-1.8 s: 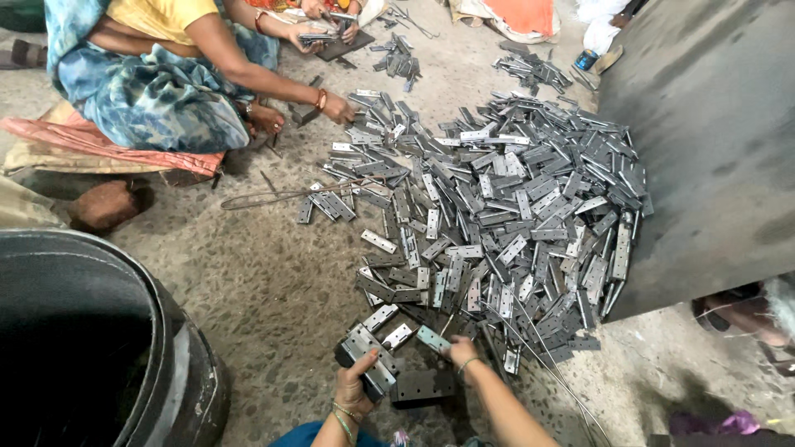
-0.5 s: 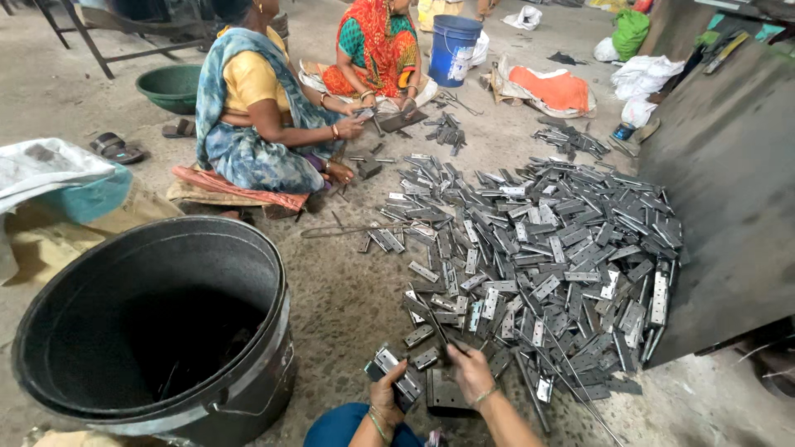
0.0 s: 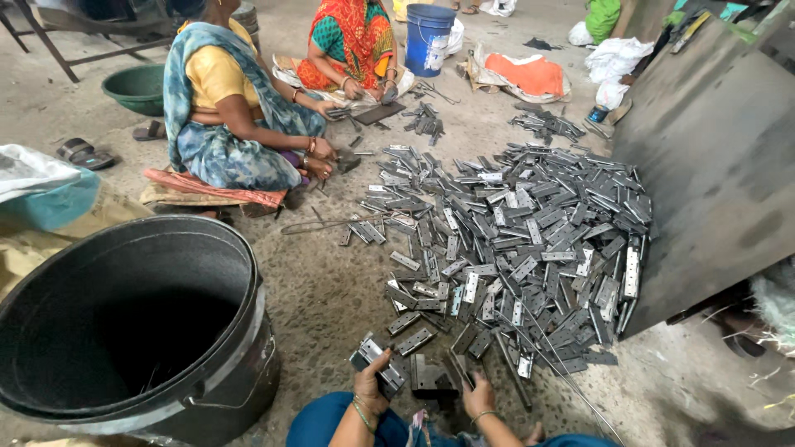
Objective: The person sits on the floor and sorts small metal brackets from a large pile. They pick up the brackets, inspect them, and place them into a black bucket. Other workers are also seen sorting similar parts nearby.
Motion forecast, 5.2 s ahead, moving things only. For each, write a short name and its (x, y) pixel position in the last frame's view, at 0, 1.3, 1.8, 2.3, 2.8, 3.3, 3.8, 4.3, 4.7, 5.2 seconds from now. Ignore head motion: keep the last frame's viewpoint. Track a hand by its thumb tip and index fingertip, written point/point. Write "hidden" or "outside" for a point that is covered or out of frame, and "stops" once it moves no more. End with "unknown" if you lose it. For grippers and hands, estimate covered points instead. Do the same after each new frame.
stack of metal hinges: (378, 365) (395, 365) (387, 343) (387, 336) (388, 336) (389, 344) (383, 346) (383, 346) (389, 352) (394, 357)
bluish metal hinge: (460, 369) (418, 364) (398, 333) hidden hidden hidden hidden hidden hidden hidden
dark metal hinge: hidden hidden hidden (395, 291) (409, 311) (461, 370) (461, 360) (458, 368) (410, 337) (411, 349)
left hand: (387, 353)/(386, 352) (408, 366)/(403, 356) (391, 343)/(393, 339) (372, 329)/(392, 323) (380, 328)/(387, 323) (386, 334)/(392, 329) (380, 341)/(383, 336) (385, 344)/(385, 338) (389, 349)/(389, 342) (397, 359)/(396, 348)
right hand: (461, 373)/(467, 369) (439, 366)/(434, 367) (406, 377)/(400, 351) (402, 305)/(405, 284) (417, 320)/(420, 308) (465, 367)/(467, 372) (460, 363)/(460, 369) (468, 370)/(466, 378) (431, 356)/(431, 341) (429, 355)/(427, 361)

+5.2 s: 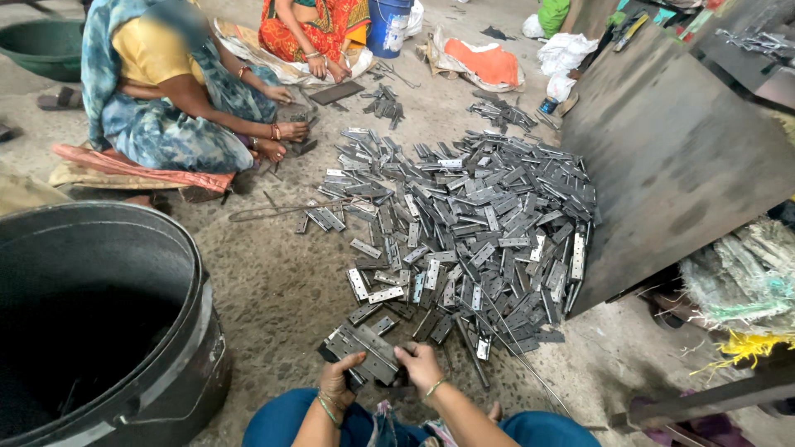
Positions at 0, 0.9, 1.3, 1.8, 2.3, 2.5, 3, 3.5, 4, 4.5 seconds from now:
stack of metal hinges: (358, 353) (349, 347) (344, 339) (346, 349) (353, 336) (346, 336) (336, 330) (347, 335) (347, 336) (345, 351)
dark metal hinge: (375, 344) (353, 340) (357, 339) (381, 320) (353, 328) (349, 331) hidden hidden hidden hidden
silver metal hinge: (383, 327) (383, 327) (383, 327) (383, 327) (383, 327) (383, 327) (383, 327) (381, 324) (414, 327) (421, 363)
left hand: (360, 355)/(360, 344) (339, 349)/(355, 344) (343, 349)/(358, 350) (352, 349)/(352, 338) (330, 343)/(352, 337) (338, 340)/(353, 333) (332, 340)/(342, 323) (341, 339)/(350, 325) (346, 341)/(354, 329) (345, 347)/(351, 337)
right hand: (394, 349)/(391, 355) (353, 378)/(354, 356) (344, 377)/(357, 354) (398, 326)/(395, 323) (361, 375)/(347, 345) (353, 374)/(340, 345) (389, 326)/(385, 305) (386, 339)/(378, 331) (421, 338)/(421, 328) (420, 359)/(419, 361)

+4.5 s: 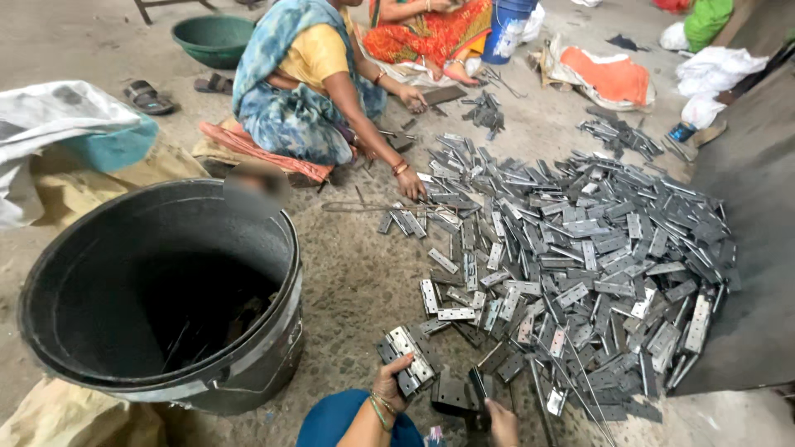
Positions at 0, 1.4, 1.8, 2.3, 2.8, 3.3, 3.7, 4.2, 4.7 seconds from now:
stack of metal hinges: (405, 359) (401, 361) (404, 360) (410, 365) (405, 352) (405, 362) (436, 379) (492, 405) (467, 372)
silver metal hinge: (479, 387) (423, 360) (428, 360) (433, 361) (438, 333) (420, 353) hidden hidden hidden
left hand: (407, 355)/(413, 346) (409, 360)/(413, 350) (410, 364)/(414, 357) (412, 367)/(417, 351) (402, 359)/(407, 348) (408, 365)/(421, 360) (438, 375)/(444, 375) (506, 391)/(485, 386) (479, 392)/(460, 356)
right hand: (479, 383)/(477, 384) (433, 381)/(438, 360) (447, 368)/(448, 368) (455, 368)/(446, 373) (455, 361)/(456, 346) (407, 405)/(413, 371) (448, 379)/(448, 358) (510, 407)/(506, 390) (471, 400)/(483, 365)

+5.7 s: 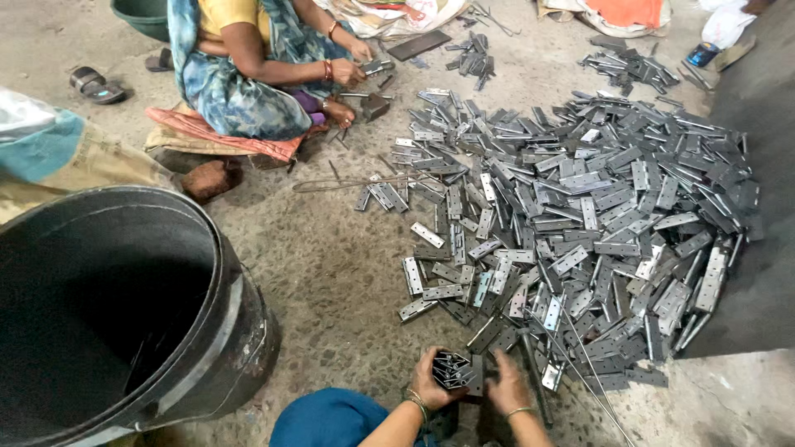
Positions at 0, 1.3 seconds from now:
thick metal rod: (537, 379) (487, 371)
right hand: (490, 377)/(493, 342) (493, 392)/(494, 395)

